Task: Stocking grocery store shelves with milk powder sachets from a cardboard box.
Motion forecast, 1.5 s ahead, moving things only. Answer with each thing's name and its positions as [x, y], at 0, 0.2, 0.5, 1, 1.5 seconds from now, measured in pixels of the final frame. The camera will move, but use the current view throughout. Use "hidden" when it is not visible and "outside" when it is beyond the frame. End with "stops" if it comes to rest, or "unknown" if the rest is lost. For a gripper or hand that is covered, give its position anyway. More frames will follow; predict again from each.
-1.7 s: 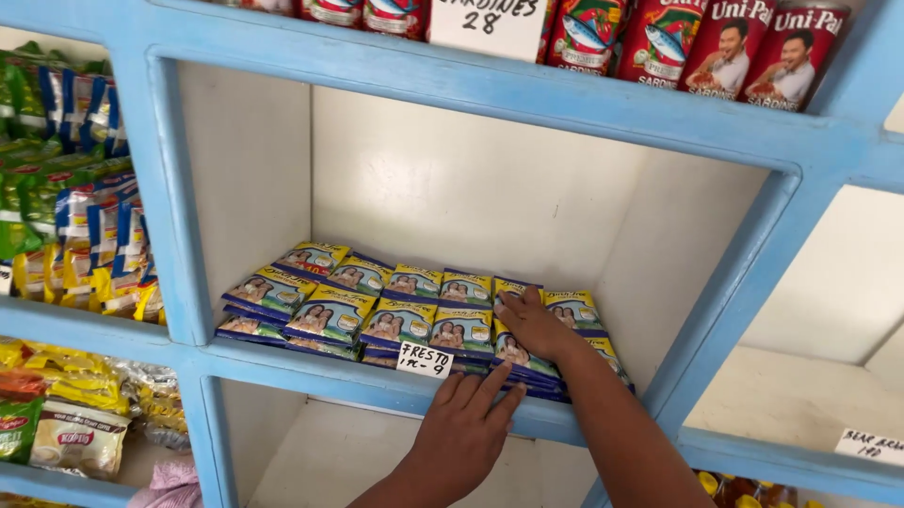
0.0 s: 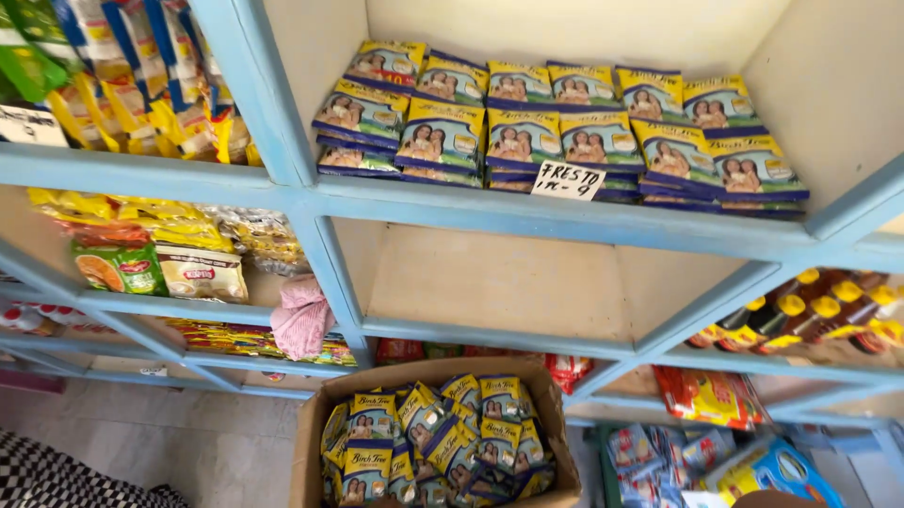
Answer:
yellow and blue milk powder sachet: [500, 401] [500, 401] [510, 397] [518, 394] [510, 400]

